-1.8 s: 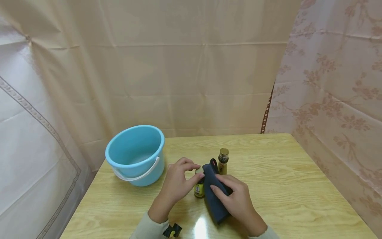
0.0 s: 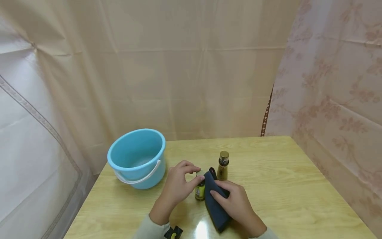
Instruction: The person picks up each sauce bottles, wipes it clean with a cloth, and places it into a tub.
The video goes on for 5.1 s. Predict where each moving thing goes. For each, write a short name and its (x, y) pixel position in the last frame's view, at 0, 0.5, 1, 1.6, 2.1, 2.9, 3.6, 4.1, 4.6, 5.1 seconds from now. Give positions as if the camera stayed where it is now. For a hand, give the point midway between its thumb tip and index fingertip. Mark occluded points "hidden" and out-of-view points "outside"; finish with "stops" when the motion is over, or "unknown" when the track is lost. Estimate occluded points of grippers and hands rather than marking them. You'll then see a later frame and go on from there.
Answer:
dark blue folded cloth: (215, 201) (216, 202) (216, 203) (215, 196) (214, 189) (215, 194) (215, 201) (215, 201) (215, 199) (214, 190)

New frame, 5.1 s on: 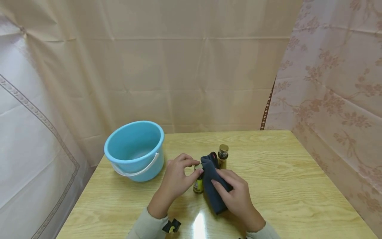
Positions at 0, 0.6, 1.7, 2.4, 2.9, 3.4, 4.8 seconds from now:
dark blue folded cloth: (213, 184) (213, 185) (215, 196) (213, 190) (213, 184) (213, 184) (213, 192)

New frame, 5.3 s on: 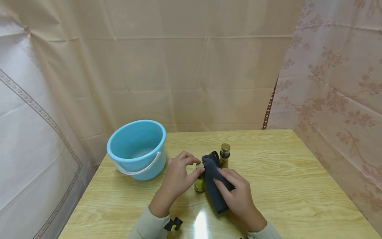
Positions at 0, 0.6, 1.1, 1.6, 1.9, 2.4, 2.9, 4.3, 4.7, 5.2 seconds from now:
dark blue folded cloth: (214, 183) (214, 185) (215, 191) (216, 194) (216, 194) (215, 192) (214, 184) (215, 194) (215, 194) (214, 190)

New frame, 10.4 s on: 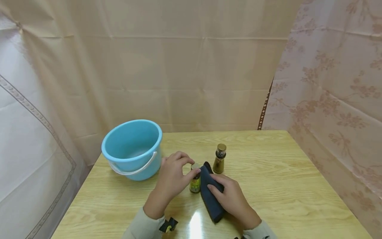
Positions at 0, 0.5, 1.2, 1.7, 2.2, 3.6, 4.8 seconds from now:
dark blue folded cloth: (211, 193) (210, 186) (210, 182) (210, 189) (211, 193) (209, 183) (210, 190)

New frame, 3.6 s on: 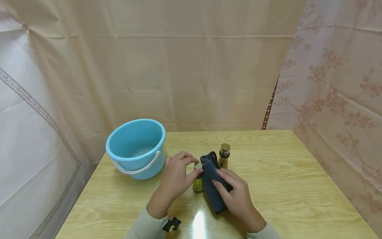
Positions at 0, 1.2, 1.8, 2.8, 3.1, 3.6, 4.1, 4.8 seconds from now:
dark blue folded cloth: (213, 183) (214, 190) (214, 193) (213, 182) (213, 182) (213, 186) (213, 191) (214, 193)

